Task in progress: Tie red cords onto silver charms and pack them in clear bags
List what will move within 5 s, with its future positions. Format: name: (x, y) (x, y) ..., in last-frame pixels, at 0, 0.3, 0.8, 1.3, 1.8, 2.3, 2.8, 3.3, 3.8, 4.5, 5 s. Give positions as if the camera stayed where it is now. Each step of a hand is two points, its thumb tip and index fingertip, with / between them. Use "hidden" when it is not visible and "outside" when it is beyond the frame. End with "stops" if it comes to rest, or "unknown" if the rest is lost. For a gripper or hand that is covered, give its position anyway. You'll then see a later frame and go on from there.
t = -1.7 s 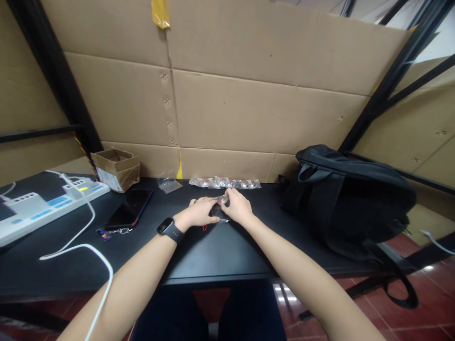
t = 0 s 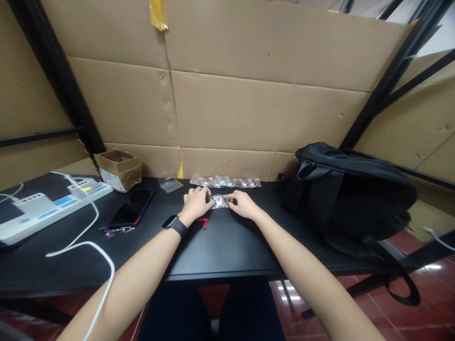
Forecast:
clear plastic bag: (221, 202) (224, 203) (221, 199) (224, 196) (223, 198) (222, 197) (224, 197) (222, 195) (223, 195) (223, 193) (243, 180)
silver charm with red cord: (221, 202) (224, 203) (222, 198) (224, 196) (224, 197) (222, 197) (225, 197) (223, 196) (224, 195) (223, 192) (244, 181)
left hand: (214, 202)/(211, 197) (221, 205)/(219, 204) (218, 199)/(216, 204) (221, 200)/(221, 203) (220, 194)/(221, 195) (219, 191)/(219, 192) (221, 192)/(221, 194) (220, 190)/(219, 190) (220, 189)/(220, 190) (219, 188)/(218, 190) (214, 193)/(214, 194)
right hand: (230, 204)/(223, 199) (226, 207)/(222, 202) (224, 202)/(222, 196) (226, 197)/(224, 198) (227, 196)/(225, 198) (229, 192)/(227, 194) (230, 191)/(231, 195) (231, 192)/(231, 192) (232, 190)/(232, 193) (225, 199)/(227, 195) (245, 183)/(247, 186)

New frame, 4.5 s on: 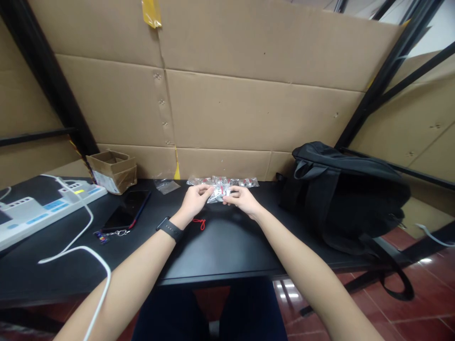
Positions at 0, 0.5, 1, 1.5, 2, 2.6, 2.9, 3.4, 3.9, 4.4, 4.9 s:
clear plastic bag: (220, 193) (241, 180) (237, 181) (248, 182) stops
silver charm with red cord: (220, 192) (242, 180) (238, 181) hidden hidden hidden hidden hidden hidden hidden hidden
round silver charm: (239, 204) (239, 204) (239, 204) (239, 202) (238, 200) (230, 190) (228, 191) (224, 192) (220, 193) (219, 195) (221, 204)
red cord: (198, 221) (198, 221) (198, 221) (200, 219) (212, 201) (218, 194) (223, 195) (222, 196) (221, 193) (220, 194) (220, 201)
left hand: (216, 188)/(215, 190) (211, 193)/(212, 194) (202, 204)/(206, 204) (199, 222)/(200, 220) (212, 204)/(214, 202) (219, 196)/(216, 197) (220, 196)/(220, 194) (220, 194)/(220, 195) (217, 195)/(218, 196) (219, 196)/(220, 200) (222, 204)/(222, 203)
right hand: (223, 199)/(224, 195) (243, 183)/(245, 185) (241, 184)/(245, 184) (241, 210)/(236, 196) (240, 206)/(236, 196) (231, 197)/(228, 185) (226, 198)/(226, 183) (224, 199)/(224, 187) (220, 202)/(220, 189) (222, 194)/(222, 196) (225, 197)/(224, 199)

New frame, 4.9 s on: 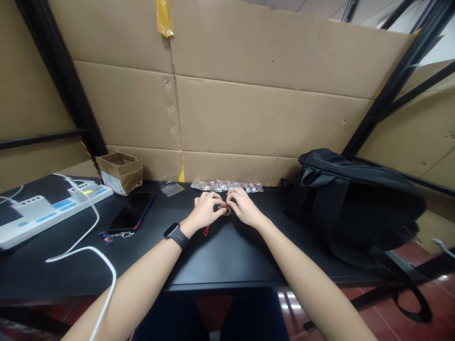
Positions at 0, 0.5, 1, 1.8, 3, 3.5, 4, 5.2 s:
round silver charm: (226, 209) (217, 207) stops
round silver charm: hidden (244, 208) (244, 209) (241, 206) (228, 199) (225, 198) (223, 199) (245, 203)
red cord: (225, 206) (216, 203) stops
red cord: (207, 231) (207, 231) (215, 234) (219, 216) (224, 200) (223, 197) (221, 198) (247, 200)
left hand: (227, 209)/(227, 208) (211, 199)/(217, 198) (215, 232)/(215, 229) (222, 207)/(223, 206) (225, 200)/(225, 198) (223, 198)/(223, 199) (224, 199)/(224, 202) (190, 197)/(185, 194)
right hand: (230, 202)/(228, 204) (241, 212)/(235, 199) (245, 213)/(242, 205) (245, 214)/(237, 202) (227, 207)/(225, 191) (225, 207)/(225, 193) (222, 207)/(224, 197) (251, 198)/(251, 202)

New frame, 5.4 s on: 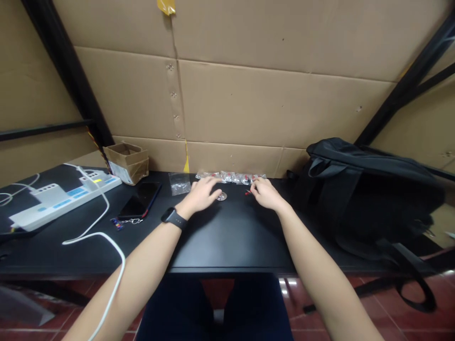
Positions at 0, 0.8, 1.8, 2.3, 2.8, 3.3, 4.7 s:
round silver charm: (222, 197) (223, 201) (225, 200) (224, 201) (225, 197) (225, 194) (224, 188)
round silver charm: (253, 191) (242, 200) (238, 203) (238, 204) (235, 206) (237, 185) (227, 188)
red cord: (249, 192) (245, 197) (239, 198) (240, 200) (236, 201) (241, 182) (231, 184)
left hand: (219, 190)/(222, 182) (224, 198)/(224, 200) (222, 196)/(229, 195) (223, 195)/(220, 201) (219, 192)/(219, 196) (221, 191)/(221, 194) (230, 191)/(231, 193)
right hand: (252, 190)/(251, 194) (247, 195)/(246, 199) (239, 203)/(237, 195) (241, 204)/(240, 204) (237, 204)/(235, 203) (240, 184)/(240, 185) (232, 188)/(229, 185)

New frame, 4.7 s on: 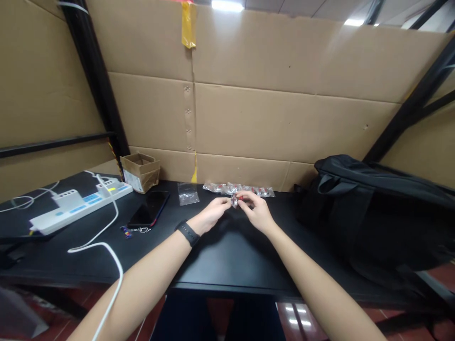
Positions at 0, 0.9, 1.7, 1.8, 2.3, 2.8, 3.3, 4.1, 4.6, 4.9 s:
round silver charm: (234, 202) (246, 202) (245, 210) (244, 212) (241, 214) (239, 216) (237, 216) (233, 209) stops
round silver charm: (235, 201) (246, 202) (245, 210) (244, 212) (241, 214) (239, 216) (237, 216) (233, 209) stops
clear plastic bag: (188, 194) (192, 192) (228, 205) (229, 206) (232, 209) (231, 213) (235, 217) (234, 215) (234, 208) (233, 210)
left hand: (238, 204)/(239, 207) (204, 205)/(199, 200) (228, 222)/(236, 217) (227, 224)/(237, 218) (232, 233)/(244, 227) (231, 237)/(244, 230) (227, 239)/(242, 232) (226, 218)/(229, 208) (227, 213)/(226, 217) (225, 210)/(222, 217)
right hand: (241, 201)/(237, 198) (241, 208)/(240, 196) (245, 217)/(244, 209) (244, 218)/(244, 210) (240, 219)/(243, 212) (240, 220)/(244, 213) (241, 218)/(245, 211) (250, 216)/(242, 209) (243, 209)/(242, 212) (240, 212)/(241, 209)

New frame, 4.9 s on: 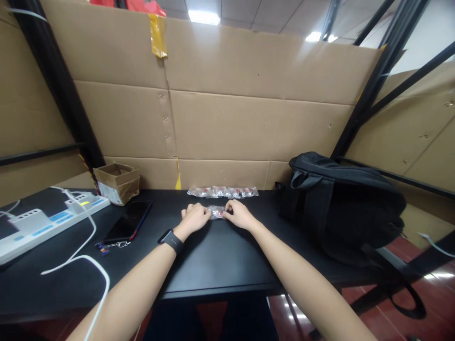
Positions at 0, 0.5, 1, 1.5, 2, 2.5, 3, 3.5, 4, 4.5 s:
round silver charm: (217, 212) (217, 212) (219, 209) (222, 199) stops
round silver charm: (217, 212) (217, 212) (219, 209) (222, 199) stops
clear plastic bag: (217, 212) (217, 212) (219, 210) (222, 200) stops
left hand: (209, 213)/(206, 221) (206, 220)/(216, 211) (212, 211)/(213, 209) (211, 214)/(209, 201) (209, 218)/(211, 209) (199, 230)/(203, 219) (174, 260)/(179, 244) (137, 248)/(143, 238) (128, 243)/(118, 231) (126, 244)/(122, 233)
right hand: (224, 213)/(225, 211) (222, 219)/(217, 211) (220, 214)/(219, 207) (225, 201)/(225, 195) (234, 204)/(235, 196) (266, 248)/(260, 233) (270, 247)/(266, 238) stops

